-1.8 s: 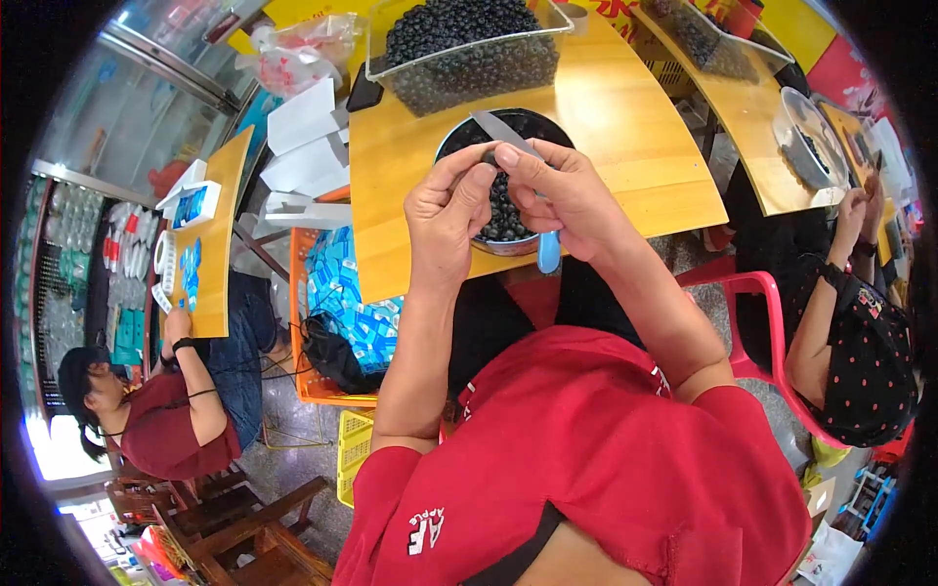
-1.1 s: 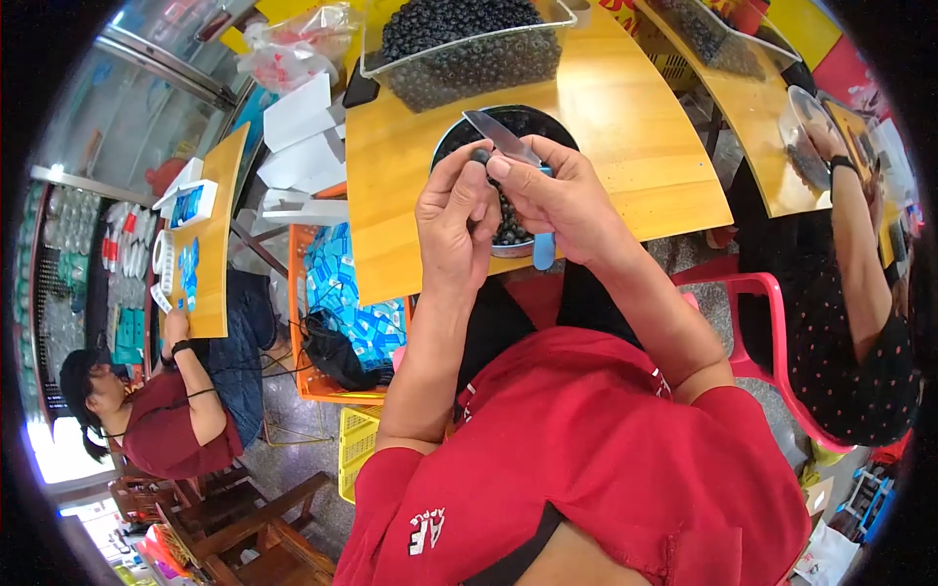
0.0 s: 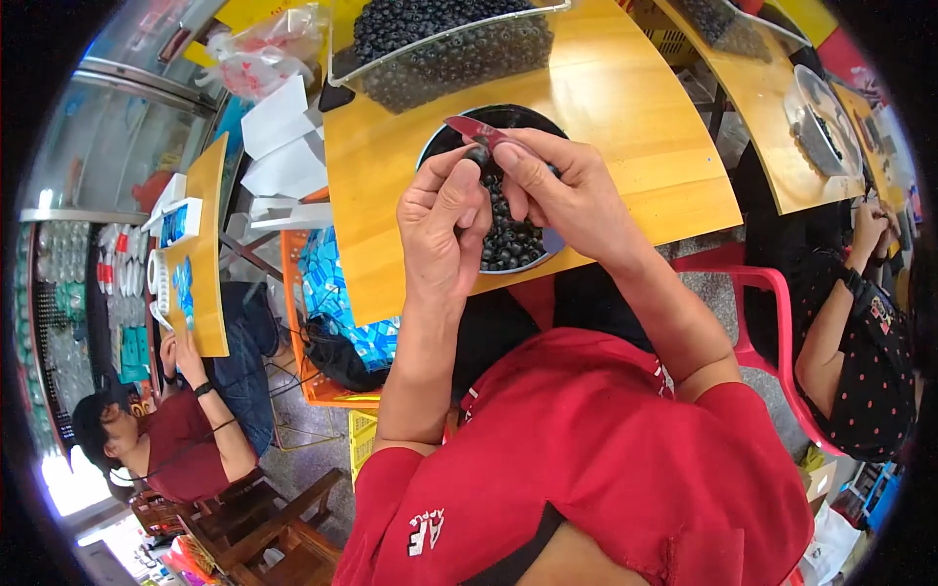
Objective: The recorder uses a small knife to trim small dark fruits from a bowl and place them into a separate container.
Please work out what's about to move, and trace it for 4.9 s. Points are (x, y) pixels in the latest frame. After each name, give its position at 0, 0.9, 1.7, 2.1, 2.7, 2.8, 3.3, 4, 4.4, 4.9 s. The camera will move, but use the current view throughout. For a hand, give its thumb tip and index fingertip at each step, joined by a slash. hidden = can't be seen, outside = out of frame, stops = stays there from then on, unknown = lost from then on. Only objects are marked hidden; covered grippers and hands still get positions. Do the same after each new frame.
small knife with blue handle: (516, 158) (506, 141) (494, 135) (499, 132) (514, 133) (530, 122) (584, 99) (582, 102) (556, 119) (537, 123)
small dark round fruit: (478, 155) (470, 139) (457, 129) (461, 130) (464, 135) (457, 131) (433, 151) hidden hidden hidden
left hand: (465, 169)/(474, 152) (458, 144)/(467, 131) (440, 138)/(461, 138) (447, 139)/(464, 122) (448, 138)/(470, 128) (437, 134)/(466, 127) (422, 132)/(445, 157) (517, 183)/(504, 176) (506, 145)/(487, 125) (484, 144)/(475, 125)
right hand: (508, 150)/(477, 136) (498, 130)/(469, 127) (488, 128)/(461, 122) (491, 124)/(466, 113) (502, 121)/(475, 123) (514, 109)/(484, 112) (575, 77)/(543, 76) (573, 87)/(538, 90) (530, 104)/(509, 109) (501, 120)/(484, 114)

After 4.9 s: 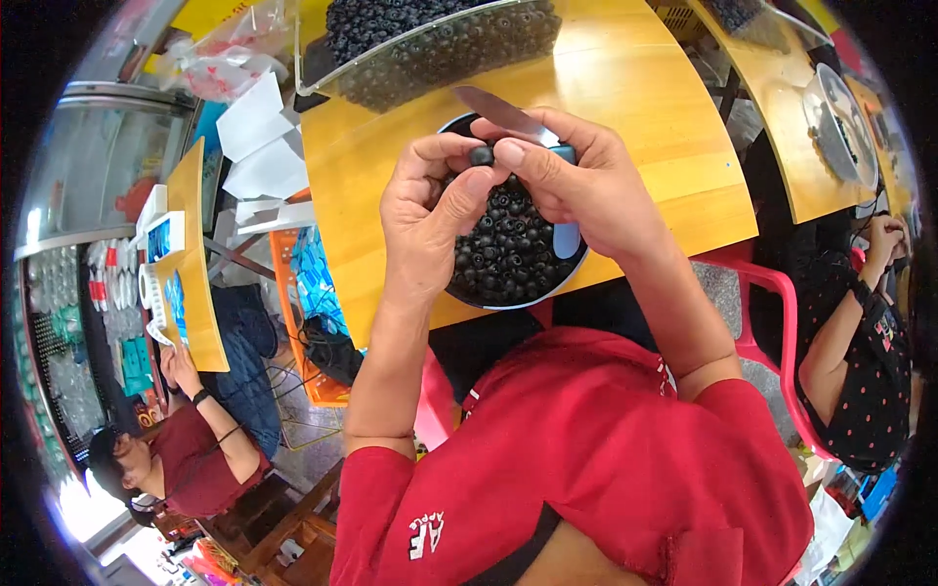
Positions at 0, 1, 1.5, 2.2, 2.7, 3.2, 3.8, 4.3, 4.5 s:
small knife with blue handle: (548, 145) (537, 143) (516, 166) (520, 158) (518, 159) (514, 155) (525, 165) stops
small dark round fruit: (481, 155) (484, 160) (475, 164) (471, 160) (463, 156) (453, 151) (480, 169) (484, 179) (489, 176)
left hand: (484, 172)/(471, 145) (483, 175)/(484, 155) (475, 177)/(474, 160) (462, 177)/(464, 152) (450, 171)/(459, 144) (437, 166)/(461, 143) (468, 177)/(477, 159) (475, 191)/(475, 173) (488, 185)/(485, 166)
right hand: (505, 144)/(482, 131) (506, 130)/(478, 127) (509, 152)/(472, 142) (512, 144)/(473, 147) (512, 146)/(466, 142) (511, 142)/(466, 141) (524, 151)/(476, 143) (523, 162)/(476, 159) (518, 161)/(477, 152)

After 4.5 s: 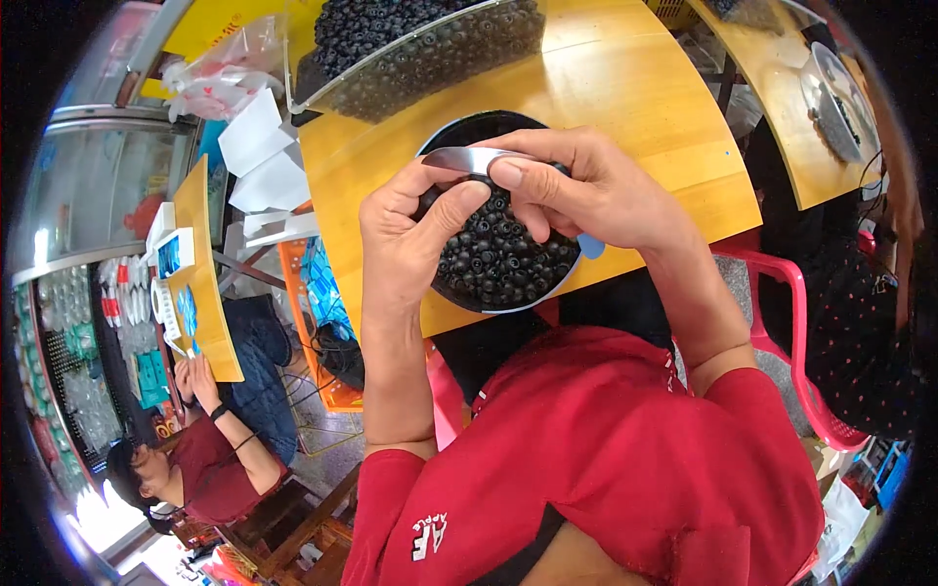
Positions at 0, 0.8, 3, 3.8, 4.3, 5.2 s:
small knife with blue handle: (516, 171) (512, 169) (497, 169) (492, 159) (521, 136) (512, 152)
small dark round fruit: (478, 182) (460, 177) (450, 169) (444, 161) (454, 166) (472, 182)
left hand: (476, 191)/(474, 172) (446, 190)/(459, 165) (441, 175)/(448, 149) (426, 171)/(450, 181) (443, 178)/(463, 152) (455, 196)/(473, 162)
right hand: (502, 166)/(464, 159) (504, 156)/(463, 160) (483, 159)/(445, 137) (483, 152)/(444, 143) (485, 138)/(457, 132) (480, 162)/(448, 152)

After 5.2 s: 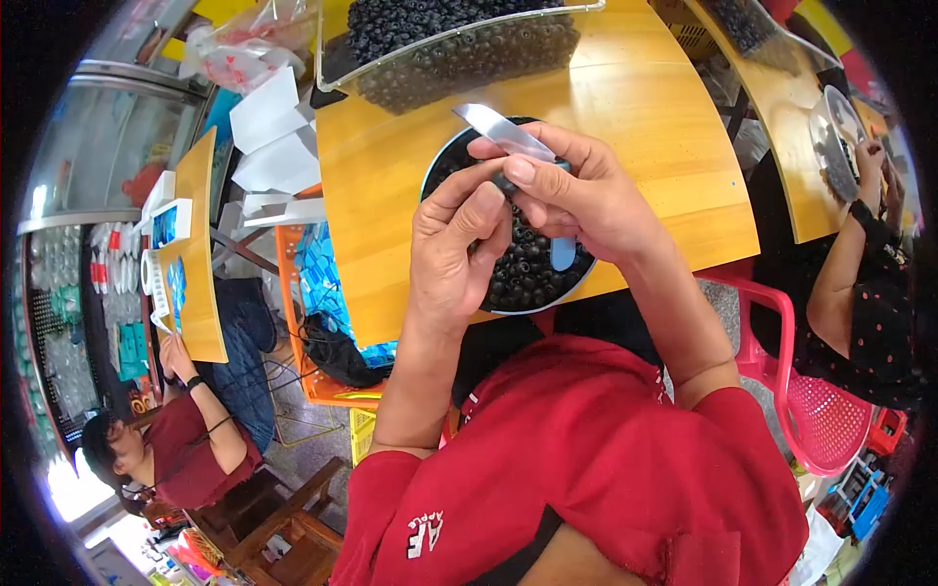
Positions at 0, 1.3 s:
small knife with blue handle: (545, 158) (565, 148)
small dark round fruit: (501, 182) (459, 177)
left hand: (484, 193)/(503, 163) (442, 191)/(481, 157)
right hand: (515, 163)/(480, 150) (533, 151)/(511, 118)

